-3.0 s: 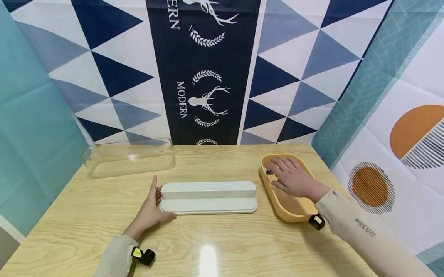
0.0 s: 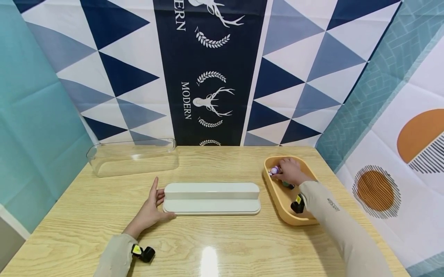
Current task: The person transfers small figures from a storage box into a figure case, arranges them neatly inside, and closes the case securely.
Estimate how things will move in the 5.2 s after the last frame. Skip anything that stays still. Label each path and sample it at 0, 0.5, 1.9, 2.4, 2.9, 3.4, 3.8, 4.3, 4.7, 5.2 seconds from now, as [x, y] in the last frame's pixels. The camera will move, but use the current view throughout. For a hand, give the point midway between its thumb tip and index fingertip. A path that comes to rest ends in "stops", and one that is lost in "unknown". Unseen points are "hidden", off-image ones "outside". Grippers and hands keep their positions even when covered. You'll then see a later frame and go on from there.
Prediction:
purple and white figure: [275, 171] [273, 170] [272, 167] [270, 161] [259, 163] [244, 169] [234, 175] [213, 185] [197, 189] [186, 196]
right hand: [282, 173] [278, 172] [283, 163] [281, 155] [268, 157] [254, 164] [242, 169] [220, 178] [205, 183] [193, 190]

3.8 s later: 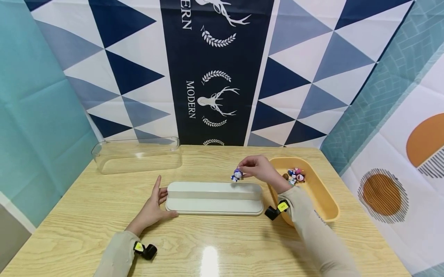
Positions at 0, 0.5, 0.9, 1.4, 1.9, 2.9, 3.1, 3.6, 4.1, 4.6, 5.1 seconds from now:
purple and white figure: [237, 175] [216, 184] [200, 189] [189, 195] [178, 200] [177, 200] [177, 200] [178, 198] stops
right hand: [246, 169] [224, 178] [208, 183] [196, 189] [185, 195] [183, 195] [182, 195] [181, 195] [183, 196] [187, 196] [202, 191]

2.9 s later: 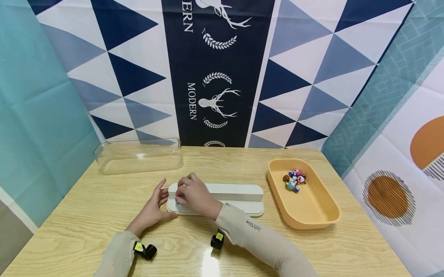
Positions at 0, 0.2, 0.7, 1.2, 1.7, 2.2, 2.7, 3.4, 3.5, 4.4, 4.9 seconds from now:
right hand: [184, 196] [183, 196] [182, 196] [184, 197] [188, 197] [203, 192] [220, 183] [242, 171] [245, 170] [274, 163] [284, 164]

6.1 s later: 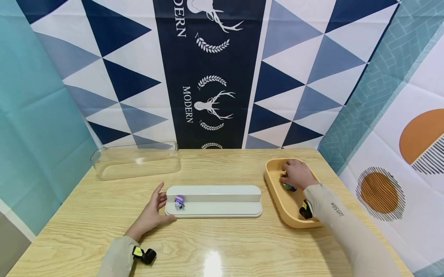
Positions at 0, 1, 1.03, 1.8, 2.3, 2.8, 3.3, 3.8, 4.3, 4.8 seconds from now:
brown-haired figure: [284, 177] [286, 172] [286, 172] [284, 168] [278, 167] [272, 166] [262, 168] [251, 171] [243, 179] [232, 185]
right hand: [289, 175] [289, 175] [289, 174] [286, 167] [280, 167] [274, 166] [266, 166] [258, 170] [247, 176] [236, 182]

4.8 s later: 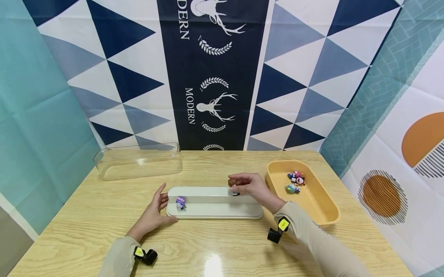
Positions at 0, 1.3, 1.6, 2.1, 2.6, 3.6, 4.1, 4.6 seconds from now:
brown-haired figure: [233, 186] [214, 196] [209, 198] [203, 201] [197, 206] stops
right hand: [238, 183] [219, 194] [214, 196] [206, 200] [200, 207] [202, 205] stops

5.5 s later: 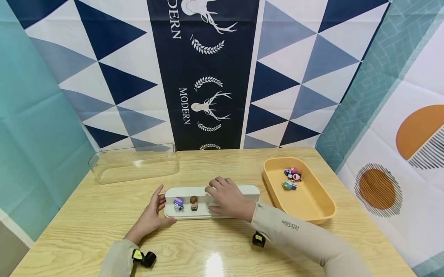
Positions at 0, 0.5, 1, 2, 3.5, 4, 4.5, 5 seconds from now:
teal and blue figure: [289, 185] [289, 185] [289, 185] [289, 185] [289, 185] [287, 185] [285, 182] [284, 172]
right hand: [215, 200] [228, 194] [238, 186] [263, 166] [292, 182] [293, 185] [293, 183] [289, 173]

